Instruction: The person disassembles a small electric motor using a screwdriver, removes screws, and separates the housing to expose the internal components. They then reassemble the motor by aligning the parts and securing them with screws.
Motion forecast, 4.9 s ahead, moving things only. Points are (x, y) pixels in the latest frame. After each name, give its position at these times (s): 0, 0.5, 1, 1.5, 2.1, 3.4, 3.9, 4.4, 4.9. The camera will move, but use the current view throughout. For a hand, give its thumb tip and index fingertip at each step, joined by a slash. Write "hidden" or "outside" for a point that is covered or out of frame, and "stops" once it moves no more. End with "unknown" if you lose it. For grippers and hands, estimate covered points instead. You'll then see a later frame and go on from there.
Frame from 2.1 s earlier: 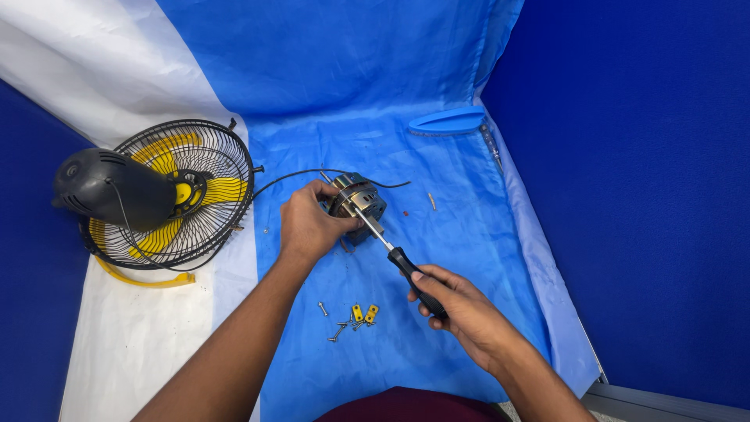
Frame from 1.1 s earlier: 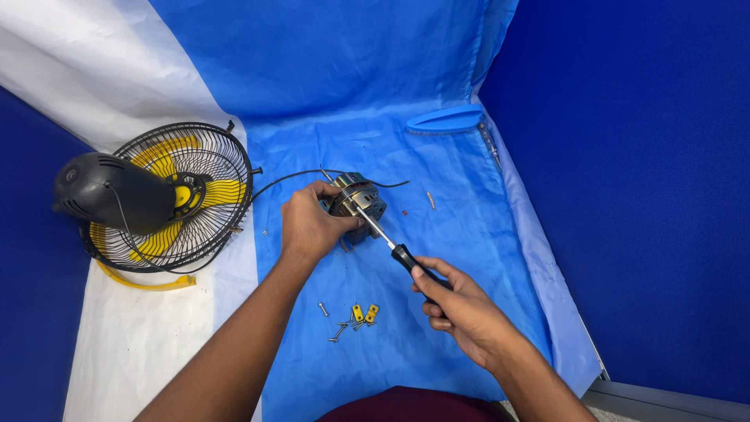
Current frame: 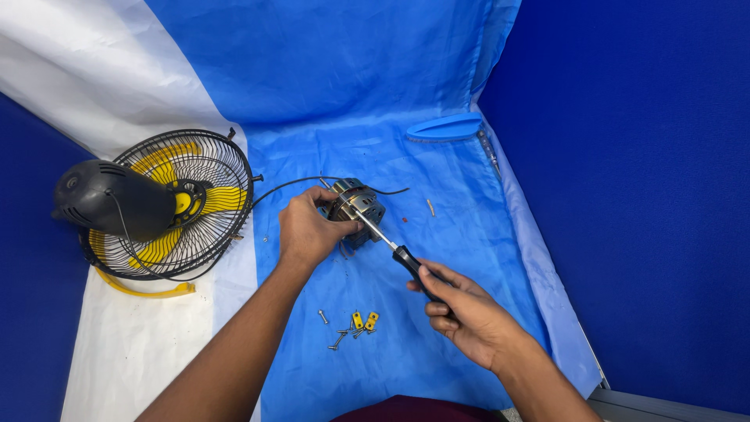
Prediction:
black-handled screwdriver: (403, 256) (401, 256) (397, 259) (389, 259) (386, 255) (385, 263) (387, 263) (377, 273) (431, 242)
metal motor body with copper windings: (362, 212) (361, 213) (362, 214) (360, 213) (358, 211) (360, 213) (359, 214) (351, 223) (360, 218)
round metal motor end cover: (345, 190) (342, 191) (343, 191) (341, 191) (337, 190) (342, 191) (341, 193) (332, 202) (339, 199)
motor rotor with steel shaft: (326, 184) (323, 185) (323, 185) (322, 186) (319, 184) (323, 185) (324, 186) (315, 194) (321, 194)
left hand: (359, 226)/(336, 201) (359, 227)/(334, 205) (359, 227)/(334, 203) (359, 229)/(332, 205) (358, 228)/(331, 205) (360, 227)/(333, 206) (351, 231)/(330, 203) (323, 211)/(324, 217) (333, 206)/(331, 218)
right hand: (425, 271)/(411, 266) (424, 273)/(415, 265) (419, 270)/(410, 259) (417, 277)/(412, 262) (415, 275)/(408, 263) (414, 276)/(392, 289) (404, 286)/(401, 278) (399, 292)/(396, 287) (444, 263)/(447, 257)

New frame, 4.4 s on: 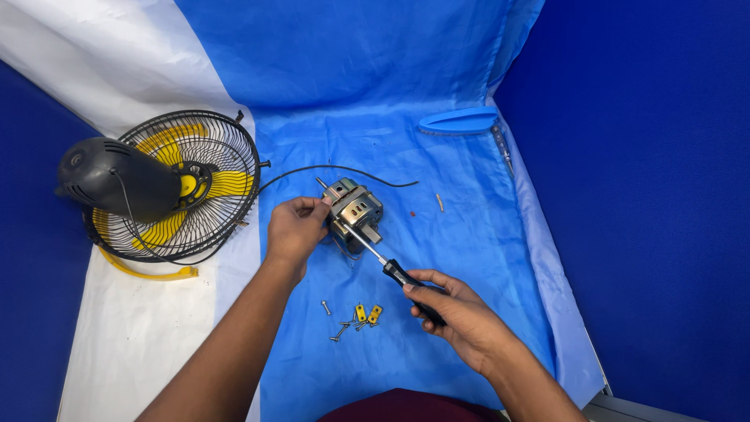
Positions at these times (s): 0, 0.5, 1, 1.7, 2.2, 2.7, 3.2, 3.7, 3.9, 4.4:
black-handled screwdriver: (395, 271) (448, 240) (422, 240) stops
metal motor body with copper windings: (357, 215) (367, 211) (372, 206) (370, 206) (369, 214) stops
round metal motor end cover: (340, 192) (347, 190) (351, 188) (346, 199) (342, 211) stops
motor rotor with steel shaft: (322, 184) (328, 184) (331, 187) (325, 205) (323, 211) stops
long silver bolt: hidden hidden hidden (366, 222) (379, 250) (371, 261) stops
left hand: (329, 201)/(329, 207) (340, 197)/(337, 209) (346, 191)/(341, 204) (347, 208)/(343, 223) (359, 236)/(355, 235) (356, 255)/(360, 248) (363, 259)/(365, 251) (362, 257)/(362, 249) (364, 259)/(366, 252) (368, 257)/(368, 252)
right hand: (404, 287)/(400, 282) (450, 260)/(452, 253) (409, 224)/(410, 209) (378, 227)/(383, 217) (385, 257)/(388, 255) (378, 267)/(372, 258) (383, 266)/(377, 263) stops

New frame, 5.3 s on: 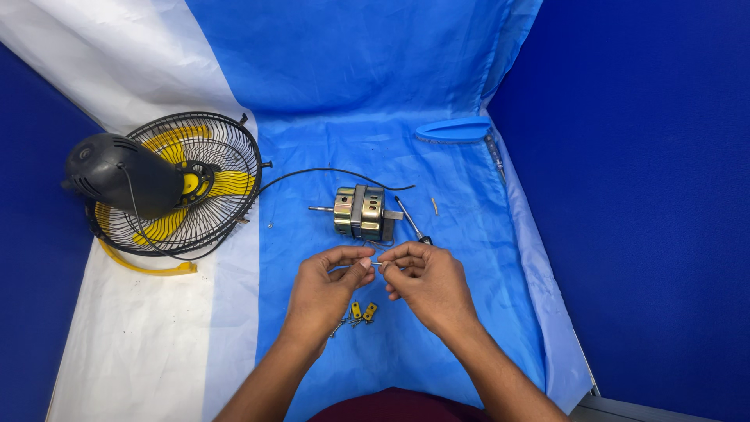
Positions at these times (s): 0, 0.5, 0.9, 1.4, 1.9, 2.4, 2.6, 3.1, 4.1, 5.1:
long silver bolt: (377, 264) (380, 258) (377, 255) (376, 262) (380, 261) (375, 262) (377, 264) (378, 263) (372, 265) (328, 298)
left hand: (368, 263)/(372, 252) (370, 257)/(368, 249) (367, 256)/(371, 254) (371, 273)/(371, 258) (374, 263)/(364, 254) (373, 274)/(372, 250) (372, 266)/(369, 262) (370, 261)/(369, 262) (367, 260)/(370, 269) (358, 207)/(330, 185)
right hand: (386, 268)/(381, 264) (385, 260)/(380, 257) (383, 259)/(378, 255) (386, 267)/(381, 262) (384, 266)/(380, 263) (383, 267)/(380, 263) (382, 268)/(378, 264) (382, 268)/(378, 265) (381, 270)/(376, 265) (370, 239)/(390, 173)

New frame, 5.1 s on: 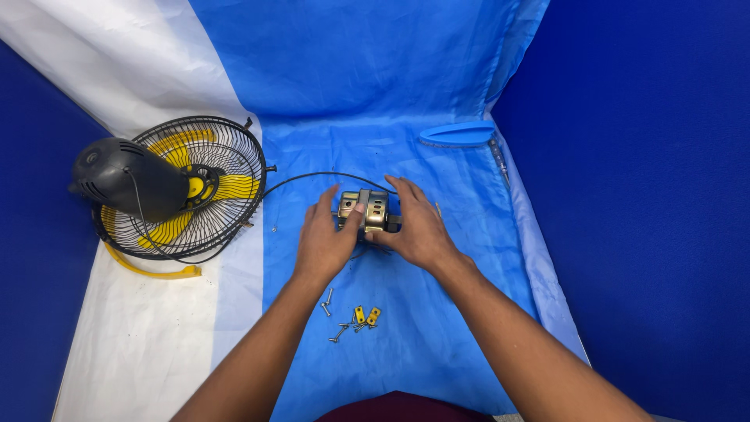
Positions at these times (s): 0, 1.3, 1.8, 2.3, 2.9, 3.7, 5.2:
metal motor body with copper windings: (374, 213) (363, 227) (360, 233) (358, 225) (359, 230) (360, 220) (408, 220)
round metal motor end cover: (348, 206) (331, 222) (331, 236) (328, 229) (329, 232) (327, 224) (298, 203)
motor rotor with steel shaft: hidden (308, 227) (304, 230) (298, 219) (299, 226) (297, 214) (363, 205)
left hand: (359, 207)/(332, 186) (337, 199)/(290, 224) (338, 208)/(357, 215) (335, 195)/(353, 205) (335, 200)/(352, 210) (333, 189)/(352, 200) (301, 183)/(293, 190)
right hand: (371, 240)/(391, 174) (354, 265)/(369, 199) (350, 270)/(367, 206) (348, 264)/(368, 196) (348, 263)/(368, 202) (350, 256)/(370, 192) (406, 226)/(426, 203)

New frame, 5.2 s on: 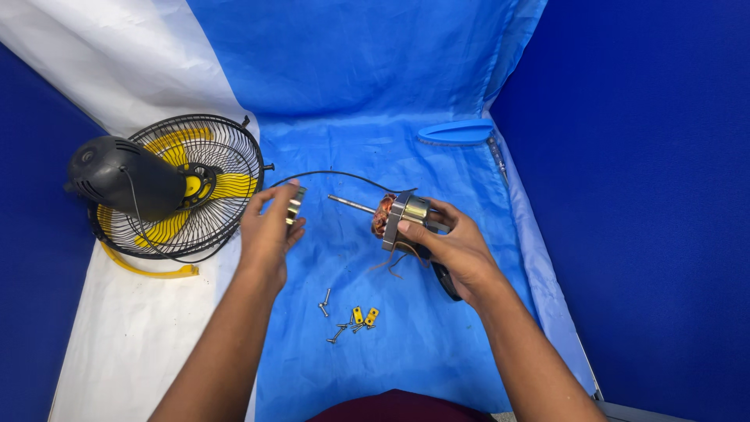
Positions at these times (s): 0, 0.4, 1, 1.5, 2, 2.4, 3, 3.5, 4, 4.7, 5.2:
metal motor body with copper windings: (403, 220) (408, 218) (372, 219) (352, 227) (344, 234) (381, 244) (384, 233) (370, 231) (355, 228) (360, 230) (341, 233)
round metal motor end cover: (293, 205) (336, 223) hidden hidden hidden (343, 224) (343, 224) hidden hidden hidden hidden
motor rotor with steel shaft: (357, 206) (367, 195) (313, 204) (300, 223) (302, 239) (254, 226) (282, 213) stops
left hand: (295, 184)/(288, 192) (329, 206)/(298, 201) (338, 193)/(369, 202) (275, 194)/(325, 188) (230, 206)/(261, 231) (188, 199)/(189, 221) (247, 193)/(260, 180) (346, 195)/(365, 199) (324, 196)/(344, 206) (333, 188)/(339, 205) (309, 205)/(338, 209)
right hand: (401, 227)/(421, 203) (410, 219)/(423, 209) (365, 235)/(381, 192) (345, 240)/(365, 198) (334, 271)/(355, 205) (374, 258)/(398, 218) (381, 240)/(400, 214) (368, 231)/(379, 212) (349, 235)/(360, 207) (361, 211)/(365, 203) (334, 233)/(352, 219)

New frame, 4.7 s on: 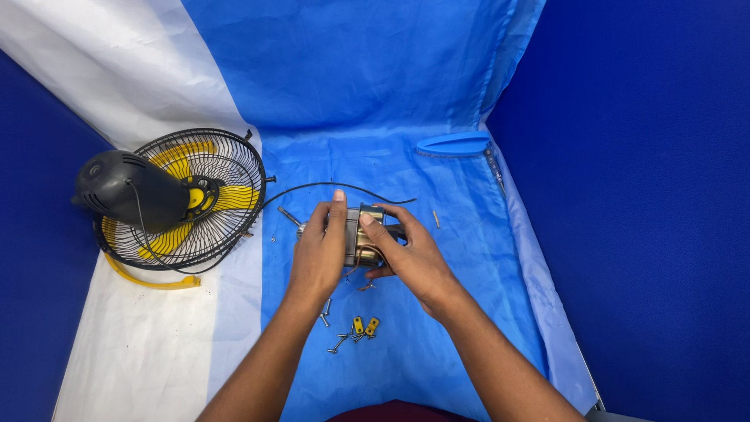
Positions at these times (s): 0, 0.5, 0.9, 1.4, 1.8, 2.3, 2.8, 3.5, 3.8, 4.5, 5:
metal motor body with copper windings: (363, 236) (345, 238) (341, 237) (359, 237) (348, 234) (348, 234) (357, 232) (349, 242) (359, 239) (375, 232) (370, 234)
left hand: (338, 194)/(343, 211) (314, 211)/(343, 214) (311, 212)/(339, 209) (335, 198)/(352, 212) (327, 203)/(340, 214) (324, 206)/(340, 210) (329, 193)/(341, 213) (318, 210)/(323, 227) (338, 209)/(334, 236) (355, 215)/(376, 225) (350, 201)/(368, 216)
right hand: (365, 217)/(369, 209) (338, 238)/(355, 225) (334, 238)/(350, 216) (355, 222)/(379, 212) (339, 237)/(351, 222) (337, 240)/(353, 218) (354, 223)/(364, 207) (348, 231)/(351, 222) (362, 224)/(371, 220) (380, 214)/(381, 213) (373, 217)/(372, 216)

